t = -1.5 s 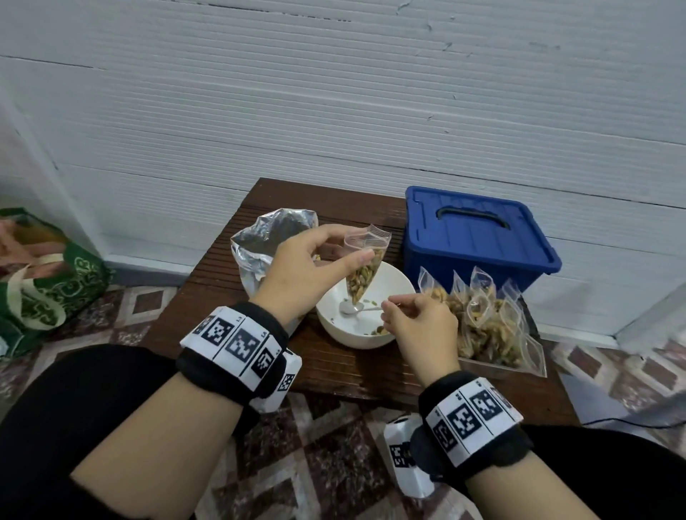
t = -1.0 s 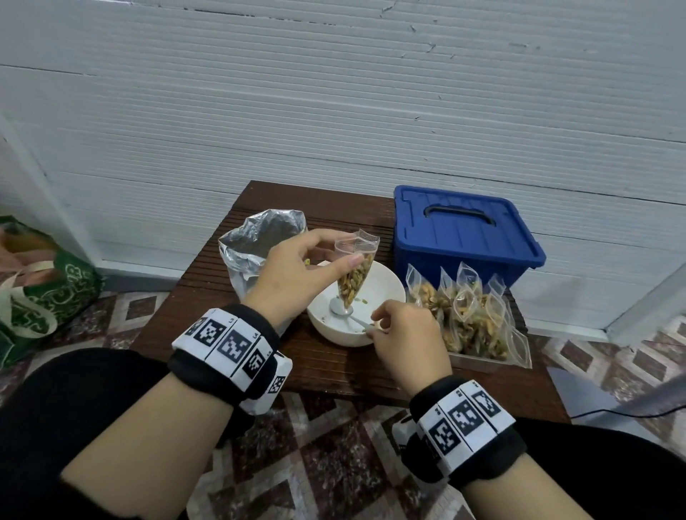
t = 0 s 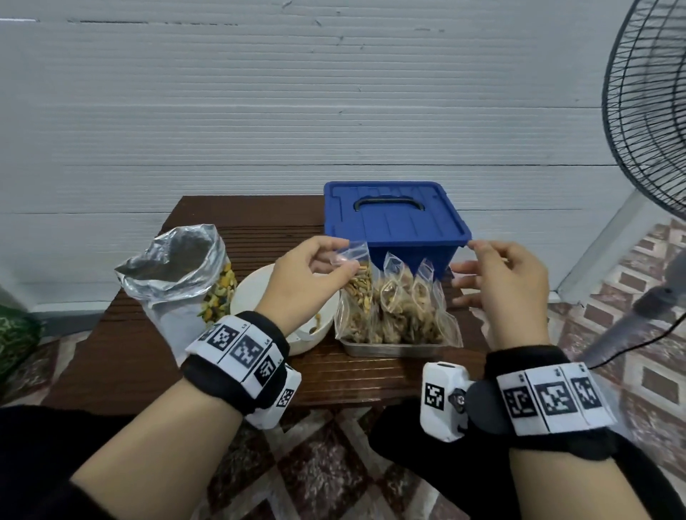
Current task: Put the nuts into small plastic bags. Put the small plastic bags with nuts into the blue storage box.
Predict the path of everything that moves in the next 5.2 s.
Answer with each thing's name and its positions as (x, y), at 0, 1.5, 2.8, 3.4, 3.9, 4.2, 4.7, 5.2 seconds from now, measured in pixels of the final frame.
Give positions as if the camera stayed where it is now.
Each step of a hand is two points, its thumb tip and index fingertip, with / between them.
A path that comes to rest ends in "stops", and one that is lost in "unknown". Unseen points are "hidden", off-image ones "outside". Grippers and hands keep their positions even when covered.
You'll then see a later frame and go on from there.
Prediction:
mixed nuts foil pouch: (184, 295) (184, 295) (199, 300) (179, 281) (179, 286) (173, 295) (169, 287) (170, 280)
left hand: (354, 264)/(350, 246) (357, 300)/(341, 271) (138, 252)/(136, 252) (112, 242)/(115, 252) (120, 259)/(100, 240) (113, 246)/(112, 242) (100, 228)/(78, 224) (107, 258)/(64, 239)
right hand: (478, 245)/(468, 246) (449, 244)/(446, 246) (201, 211)/(201, 226) (192, 233)/(193, 220) (198, 254)/(196, 230) (174, 250)/(181, 248) (187, 239)/(199, 234) (202, 237)/(199, 224)

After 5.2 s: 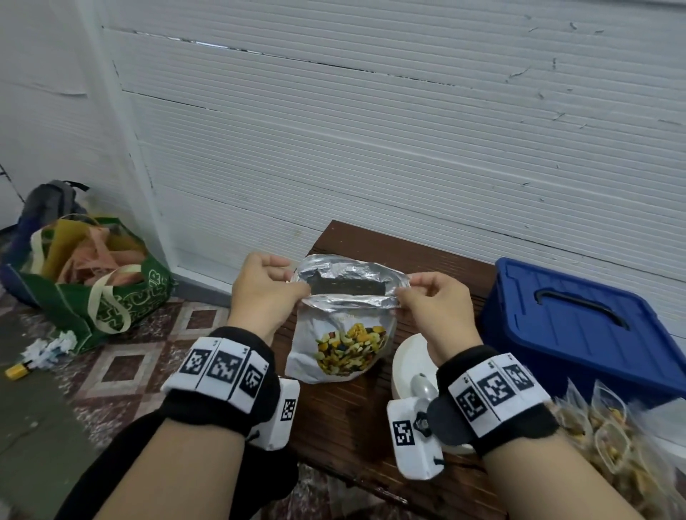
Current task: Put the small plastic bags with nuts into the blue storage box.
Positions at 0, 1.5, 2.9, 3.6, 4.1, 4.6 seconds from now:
left hand: (309, 289)/(288, 264) (296, 270)/(295, 284) (320, 271)/(309, 271) (325, 279)/(317, 274) (309, 268)/(308, 270) (314, 268)/(315, 265)
right hand: (398, 297)/(403, 285) (422, 285)/(416, 284) (387, 282)/(393, 282) (333, 269)/(339, 273) (359, 269)/(360, 277) (406, 274)/(389, 261)

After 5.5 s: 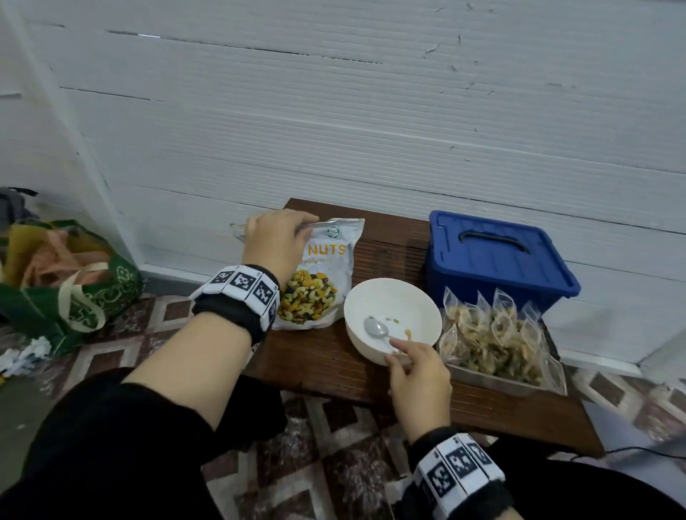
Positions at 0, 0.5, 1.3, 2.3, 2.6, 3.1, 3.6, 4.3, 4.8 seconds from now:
metal spoon: (388, 336) (388, 336) (388, 336) (303, 300) (292, 292) (295, 297) stops
small clear bag of nuts: (461, 316) (461, 316) (461, 316) (461, 316) (461, 316) (461, 316) (456, 316) (449, 317) (428, 321)
mixed nuts foil pouch: (312, 274) (311, 274) (312, 274) (307, 230) (309, 231) (308, 229) (300, 224) stops
white bowl: (392, 318) (392, 318) (392, 318) (291, 293) (280, 286) (276, 279) stops
clear tray of nut bags: (497, 346) (497, 346) (497, 346) (497, 346) (497, 346) (497, 346) (497, 346) (469, 352) (440, 365)
small clear bag of nuts: hidden hidden hidden hidden hidden hidden hidden (456, 334) (437, 341)
small clear bag of nuts: hidden hidden hidden hidden hidden hidden hidden (494, 313) (474, 320)
left hand: (309, 226)/(316, 216) (309, 220)/(315, 218) (307, 222)/(315, 220) (307, 184)/(313, 185) (314, 183)/(319, 183) (313, 183)/(316, 178) (397, 215)/(401, 210) (439, 298)/(440, 315) (418, 307)/(421, 320)
right hand: (392, 356)/(392, 342) (386, 350)/(386, 353) (397, 347)/(428, 341) (326, 314)/(329, 293) (313, 307)/(320, 290) (319, 305)/(332, 294) (413, 267)/(418, 256) (530, 321)/(524, 331) (504, 312)/(501, 331)

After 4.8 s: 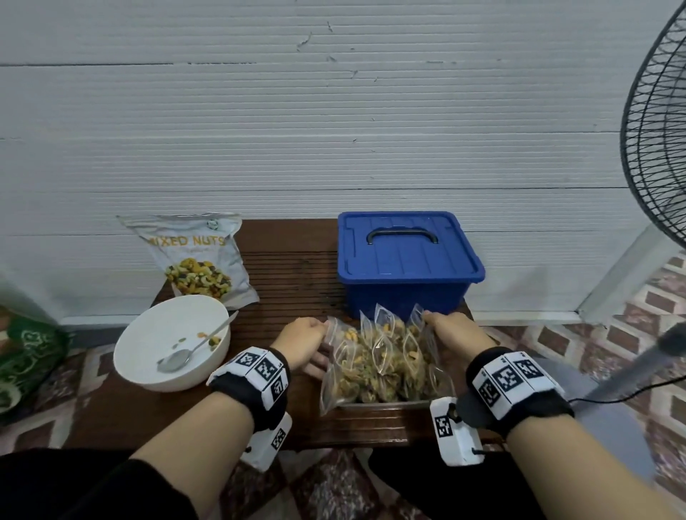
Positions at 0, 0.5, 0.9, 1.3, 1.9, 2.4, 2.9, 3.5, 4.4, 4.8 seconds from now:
blue storage box: (406, 288) (402, 291) (396, 296) (384, 307) (380, 274) stops
blue lid with black handle: (406, 246) (403, 245) (395, 249) (381, 262) (382, 234) (379, 166) (369, 213) (365, 226) stops
left hand: (328, 327)/(333, 340) (335, 260)/(331, 261) (335, 262)/(322, 253) (322, 279)/(307, 269) (316, 249)/(305, 239) (317, 169)/(317, 163) (316, 221)/(318, 213) (316, 215)/(316, 236) (329, 219)/(325, 232) (363, 272)/(361, 278)
right hand: (417, 313)/(423, 329) (469, 265)/(473, 255) (468, 269)/(463, 261) (462, 276)/(451, 266) (465, 245)/(453, 231) (442, 180)/(441, 169) (420, 223)/(419, 215) (406, 213)/(412, 228) (422, 228)/(418, 242) (396, 303)/(403, 316)

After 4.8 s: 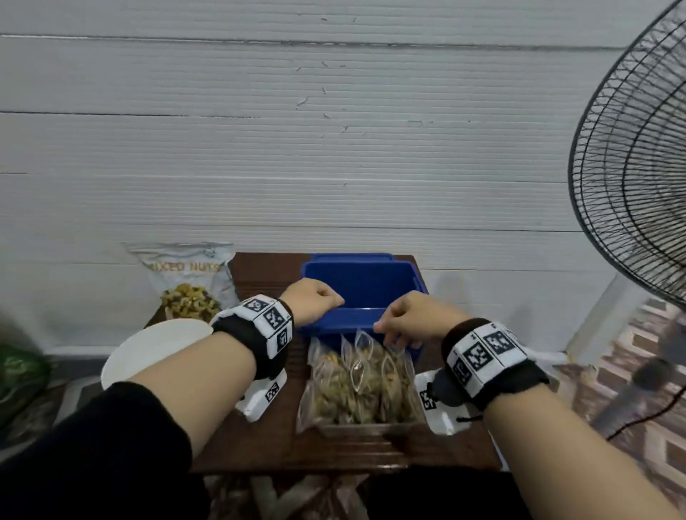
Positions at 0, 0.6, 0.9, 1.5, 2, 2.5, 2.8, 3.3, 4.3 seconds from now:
small clear bag of nuts: (330, 384) (330, 384) (330, 384) (340, 399) (335, 352) (345, 311) (355, 304) (359, 299) (367, 304)
left hand: (343, 298)/(343, 304) (339, 365)/(328, 357) (324, 364)/(332, 368) (329, 399)/(341, 385) (328, 327)/(330, 327) (333, 285)/(335, 280) (337, 286)/(343, 281) (343, 278)/(344, 281) (361, 281)/(363, 283)
right hand: (372, 325)/(378, 338) (359, 350)/(358, 350) (349, 358)/(347, 354) (340, 354)/(338, 354) (344, 304)/(339, 337) (359, 287)/(355, 289) (371, 281)/(369, 287) (374, 277)/(371, 281) (371, 284)/(370, 285)

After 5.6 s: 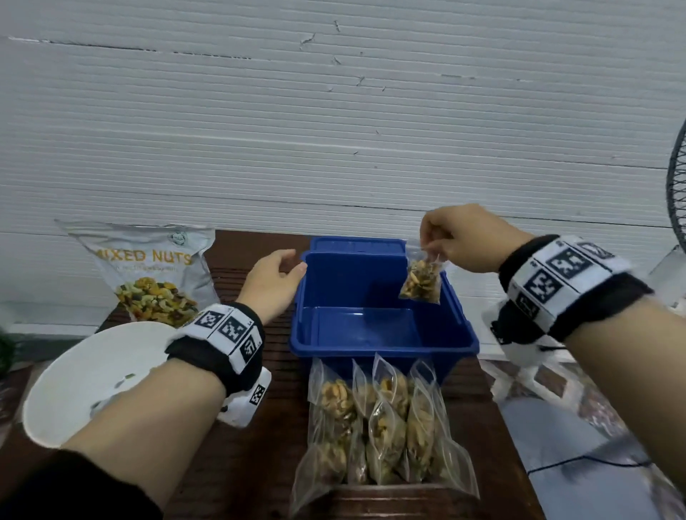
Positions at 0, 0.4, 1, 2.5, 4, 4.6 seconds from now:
small clear bag of nuts: (422, 277) (404, 294) (399, 295) (429, 331) (429, 331) hidden
small clear bag of nuts: (390, 386) (390, 386) (390, 386) (396, 377) (384, 356) (389, 360)
left hand: (303, 263)/(293, 249) (307, 274)/(299, 250) (308, 274)/(298, 251) (385, 352)/(385, 356) (381, 331)/(381, 333) (380, 332)/(379, 319)
right hand: (430, 248)/(424, 250) (413, 277)/(405, 280) (405, 277)/(407, 273) (403, 342)/(412, 378) (391, 342)/(396, 345) (389, 340)/(396, 344)

